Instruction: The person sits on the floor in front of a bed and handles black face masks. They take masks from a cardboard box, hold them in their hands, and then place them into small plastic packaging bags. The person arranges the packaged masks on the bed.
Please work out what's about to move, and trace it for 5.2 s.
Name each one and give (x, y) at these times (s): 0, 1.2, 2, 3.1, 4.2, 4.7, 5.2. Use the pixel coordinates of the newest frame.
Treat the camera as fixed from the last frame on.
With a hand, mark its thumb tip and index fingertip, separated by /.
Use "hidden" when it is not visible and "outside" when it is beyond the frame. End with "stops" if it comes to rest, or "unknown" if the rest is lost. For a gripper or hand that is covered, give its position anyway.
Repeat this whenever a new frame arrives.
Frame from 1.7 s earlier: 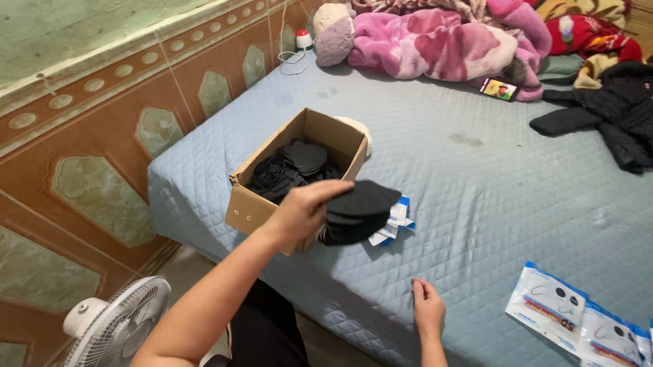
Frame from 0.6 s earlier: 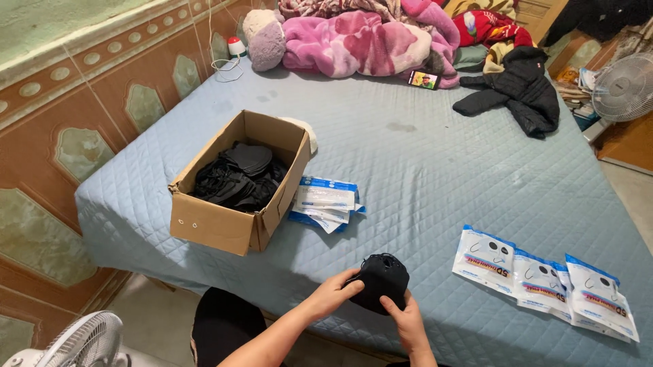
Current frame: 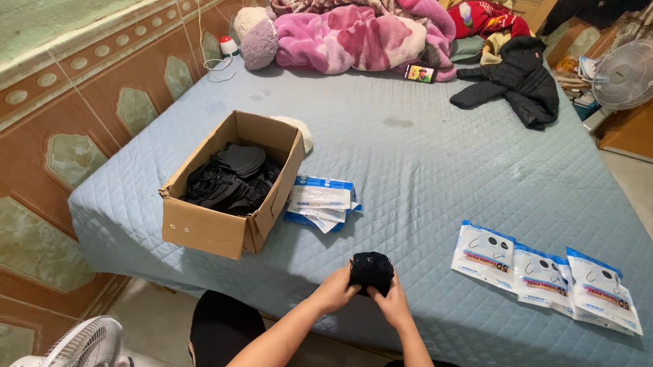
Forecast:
stack of black face masks: (371, 273) (394, 273) (398, 271) (412, 276) (408, 275) (418, 274) (414, 275)
black face mask: hidden hidden hidden hidden (400, 270) (366, 256) (367, 258)
left hand: (359, 283)/(365, 269) (379, 272)/(376, 256) (374, 267)/(371, 265) (351, 254)/(348, 246) (377, 265)/(379, 264) (346, 254)/(350, 248) (346, 256)/(349, 250)
right hand: (369, 286)/(383, 260) (410, 274)/(398, 269) (412, 274)/(401, 269) (430, 284)/(420, 277) (421, 283)/(415, 273) (429, 284)/(426, 273) (427, 285)/(423, 275)

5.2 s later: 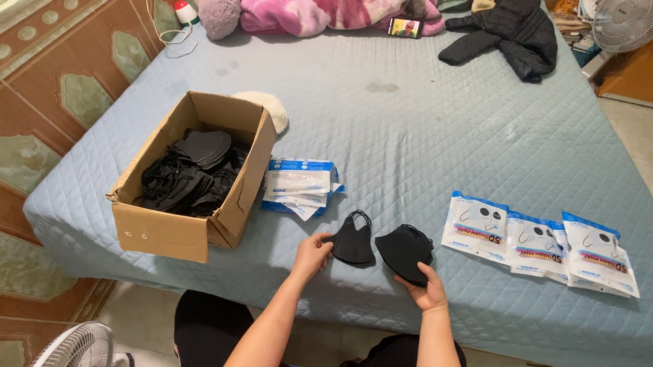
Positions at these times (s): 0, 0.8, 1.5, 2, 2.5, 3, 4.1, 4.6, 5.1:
left hand: (331, 243)/(334, 236) (331, 243)/(332, 236) (372, 250)/(366, 233) (368, 252)/(372, 247) (328, 233)/(331, 232) (325, 242)/(331, 239) stops

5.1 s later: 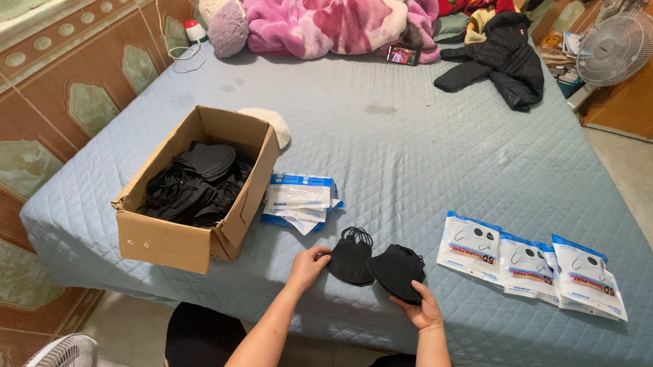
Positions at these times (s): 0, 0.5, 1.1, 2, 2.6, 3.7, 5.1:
left hand: (329, 257)/(331, 252) (330, 251)/(334, 248) (372, 270)/(370, 256) (329, 254)/(334, 247) (327, 258)/(334, 253) (328, 257)/(334, 253) (359, 262)/(363, 255)

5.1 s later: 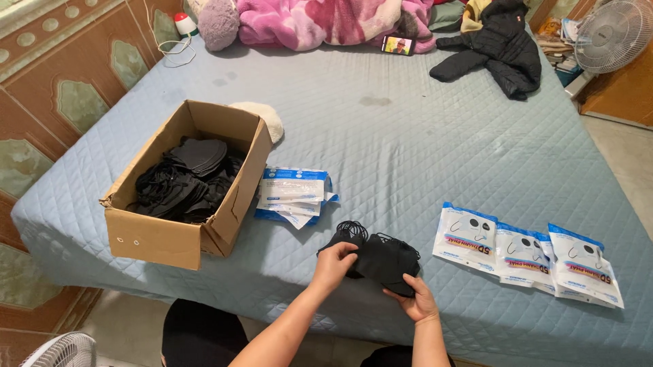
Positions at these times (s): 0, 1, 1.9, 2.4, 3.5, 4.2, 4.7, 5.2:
black face mask: (380, 260) (345, 253) (346, 254) (346, 254) (346, 254) (343, 244) hidden hidden
black face mask: hidden hidden hidden hidden hidden hidden (348, 241) (346, 254)
left hand: (354, 256)/(357, 249) (321, 249)/(326, 246) (323, 250)/(326, 246) (323, 251)/(326, 246) (327, 246)/(332, 243) (366, 259)/(367, 255) (325, 239)/(328, 236) (323, 249)/(328, 246)

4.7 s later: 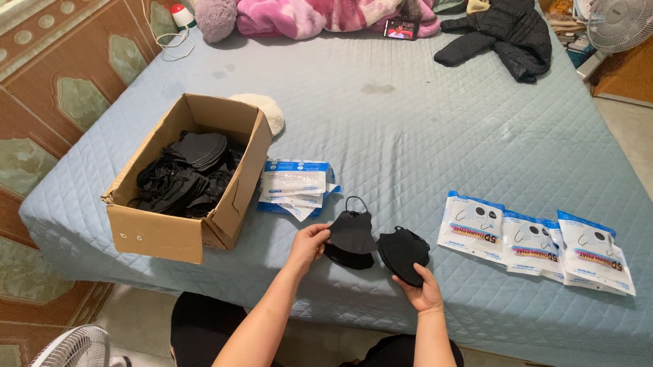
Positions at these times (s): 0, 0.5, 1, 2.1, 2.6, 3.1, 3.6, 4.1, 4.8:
black face mask: (352, 232) (350, 246) (349, 245) (344, 235) (344, 235) hidden hidden hidden hidden
black face mask: hidden hidden hidden hidden (388, 255) (347, 241) stops
left hand: (329, 231)/(332, 228) (327, 241)/(332, 237) (326, 241)/(330, 235) (373, 250)/(369, 249) (363, 250)/(370, 246) (324, 243)/(327, 235) stops
right hand: (415, 265)/(411, 255) (414, 264)/(409, 256) (416, 262)/(409, 254) (402, 266)/(396, 254) (401, 265)/(394, 257) (412, 264)/(412, 254) stops

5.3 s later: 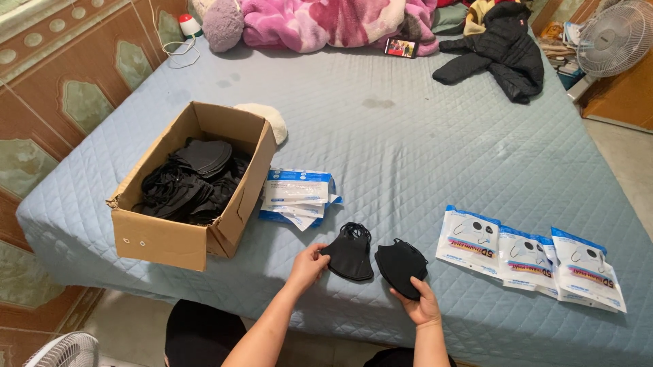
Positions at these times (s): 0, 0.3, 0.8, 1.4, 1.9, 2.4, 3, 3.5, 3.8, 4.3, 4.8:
left hand: (327, 257)/(331, 249) (328, 257)/(331, 249) (327, 257)/(331, 248) (327, 256)/(330, 248) (327, 257)/(331, 249) (327, 256)/(330, 248) (328, 256)/(331, 249) (328, 257)/(331, 249) (328, 256)/(331, 248) (344, 249)/(344, 242) (369, 264)/(368, 253)

